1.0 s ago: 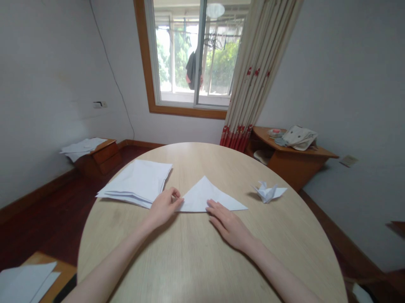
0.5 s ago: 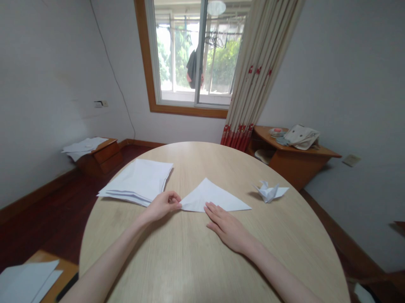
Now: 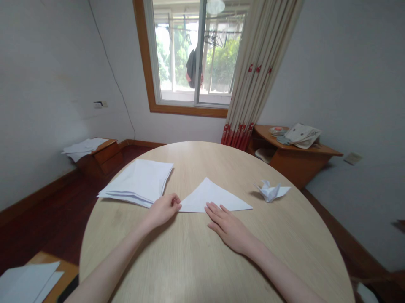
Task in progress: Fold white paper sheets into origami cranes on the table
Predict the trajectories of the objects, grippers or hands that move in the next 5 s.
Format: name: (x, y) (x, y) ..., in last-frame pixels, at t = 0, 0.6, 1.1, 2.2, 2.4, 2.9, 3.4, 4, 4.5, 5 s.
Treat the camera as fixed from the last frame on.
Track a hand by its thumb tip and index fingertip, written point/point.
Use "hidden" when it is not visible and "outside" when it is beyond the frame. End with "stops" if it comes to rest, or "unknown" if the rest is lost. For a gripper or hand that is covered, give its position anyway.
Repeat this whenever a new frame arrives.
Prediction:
white square paper sheet: (208, 198) (208, 197) (207, 198) (207, 198) (206, 198) (206, 198) (211, 197) (206, 197) (206, 211) (204, 208)
left hand: (179, 205)/(179, 205) (192, 214)/(201, 205) (201, 222)/(203, 207) (199, 217)/(199, 200) (193, 210)/(193, 194) (189, 208)/(193, 193) (187, 206)/(192, 185) (183, 199)/(194, 195) (195, 206)/(196, 207) (196, 218)/(198, 204)
right hand: (208, 223)/(202, 209) (209, 223)/(202, 208) (208, 223)/(206, 205) (212, 217)/(211, 201) (212, 215)/(212, 200) (225, 204)/(226, 191) (232, 198)/(231, 189) (236, 204)/(226, 203) (224, 212)/(215, 209) (216, 223)/(210, 207)

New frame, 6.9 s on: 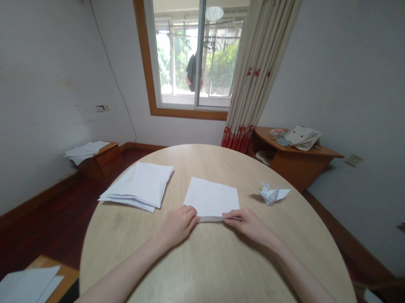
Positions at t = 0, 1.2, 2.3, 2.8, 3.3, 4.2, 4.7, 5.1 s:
white square paper sheet: (212, 201) (210, 205) (209, 207) (204, 209) (201, 209) (199, 207) stops
left hand: (198, 217)/(196, 219) (201, 222)/(197, 223) (201, 228)/(207, 222) (205, 235)/(211, 224) (207, 238)/(211, 225) (205, 236)/(208, 220) (202, 228)/(209, 220) (202, 228)/(209, 220)
right hand: (224, 220)/(222, 225) (222, 208)/(219, 197) (218, 213)/(212, 205) (217, 212)/(211, 199) (216, 214)/(218, 192) (220, 210)/(220, 190) (219, 214)/(221, 219) (217, 219)/(221, 227)

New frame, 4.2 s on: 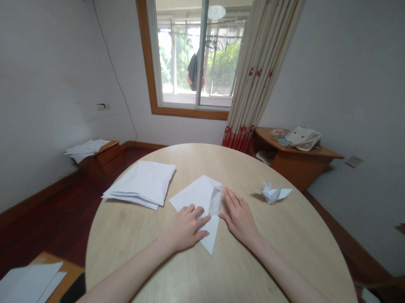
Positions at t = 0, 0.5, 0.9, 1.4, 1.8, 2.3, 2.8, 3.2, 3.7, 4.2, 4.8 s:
left hand: (208, 234)/(211, 218) (205, 226)/(212, 218) (205, 225)/(212, 218) unknown
right hand: (223, 208)/(223, 189) (221, 213)/(224, 217) (220, 218)/(224, 226) (220, 228)/(223, 236) (220, 238)/(222, 246) (220, 250)/(224, 255) (219, 251)/(224, 255) (215, 224)/(218, 232) (222, 214)/(211, 202) (223, 215)/(213, 214) (223, 224)/(211, 219)

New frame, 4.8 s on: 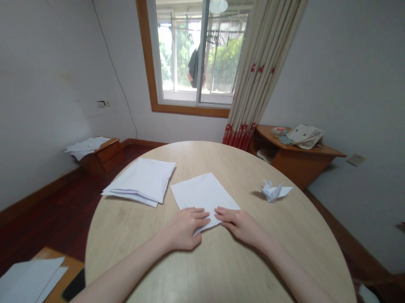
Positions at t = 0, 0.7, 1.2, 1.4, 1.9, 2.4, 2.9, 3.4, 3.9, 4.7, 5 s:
white square paper sheet: (204, 202) (204, 197) (200, 202) (199, 206) (194, 230) (189, 245) (188, 247) (188, 249) (190, 250) stops
left hand: (198, 236)/(213, 223) (202, 213)/(201, 218) (201, 209)/(200, 214) (199, 209)/(203, 206) (208, 225)/(211, 231) (212, 231)/(207, 244) (206, 242)/(212, 239) (206, 240)/(213, 237) (206, 237)/(211, 234) (209, 234)/(207, 237) (210, 233)/(204, 239)
right hand: (222, 222)/(211, 217) (221, 212)/(217, 215) (222, 208)/(226, 214) (221, 209)/(226, 216) (217, 224)/(224, 227) (215, 236)/(221, 236) (216, 231)/(219, 230) (215, 229)/(218, 230) (215, 222)/(215, 220) (220, 229)/(230, 239) (224, 235)/(232, 245)

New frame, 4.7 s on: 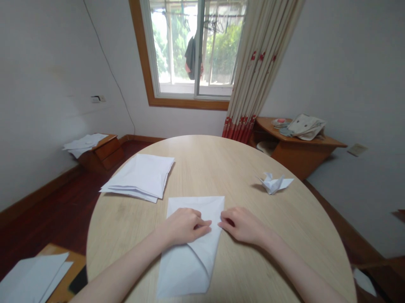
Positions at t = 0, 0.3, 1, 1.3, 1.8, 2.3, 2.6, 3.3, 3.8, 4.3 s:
white square paper sheet: (192, 242) (193, 242) (193, 243) (193, 243) (193, 243) (193, 243) (192, 242) (192, 242) (192, 240) (193, 231)
left hand: (210, 227)/(208, 230) (211, 226)/(205, 232) (210, 227)/(205, 232) (210, 227)/(206, 232) (210, 227)/(209, 230) (210, 227)/(209, 229) (211, 226)/(209, 230) (209, 227)/(211, 228) (205, 215)/(212, 214) (206, 222)/(212, 212)
right hand: (221, 222)/(230, 231) (225, 227)/(232, 238) (224, 221)/(231, 230) (223, 215)/(230, 225) (225, 203)/(229, 211) (226, 197)/(229, 205) (227, 195)/(228, 203) (218, 211)/(213, 205) (217, 211)/(213, 206) (220, 202)/(217, 207)

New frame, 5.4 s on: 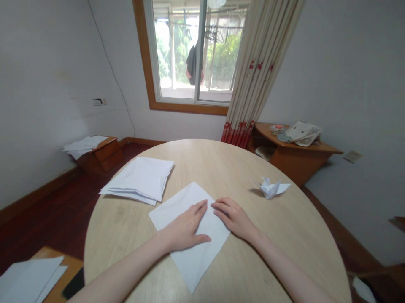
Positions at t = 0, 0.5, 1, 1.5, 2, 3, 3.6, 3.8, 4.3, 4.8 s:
white square paper sheet: (192, 229) (195, 226) (202, 218) (207, 210) (209, 209) (210, 204) (213, 203) (213, 202) stops
left hand: (211, 240)/(211, 206) (213, 240)/(212, 207) (209, 233)/(209, 208) (203, 222)/(203, 203) (199, 217)/(200, 203) (199, 211)/(202, 206) (207, 236)/(209, 207) (207, 233)/(209, 207) (204, 218)/(208, 209) (200, 214)/(200, 214)
right hand: (216, 210)/(210, 207) (217, 214)/(207, 205) (223, 210)/(216, 208) (225, 209)/(218, 207) (223, 215)/(209, 208) (213, 226)/(206, 213) (223, 263)/(208, 212) (226, 256)/(208, 214) (233, 230)/(215, 217) (222, 212)/(225, 216)

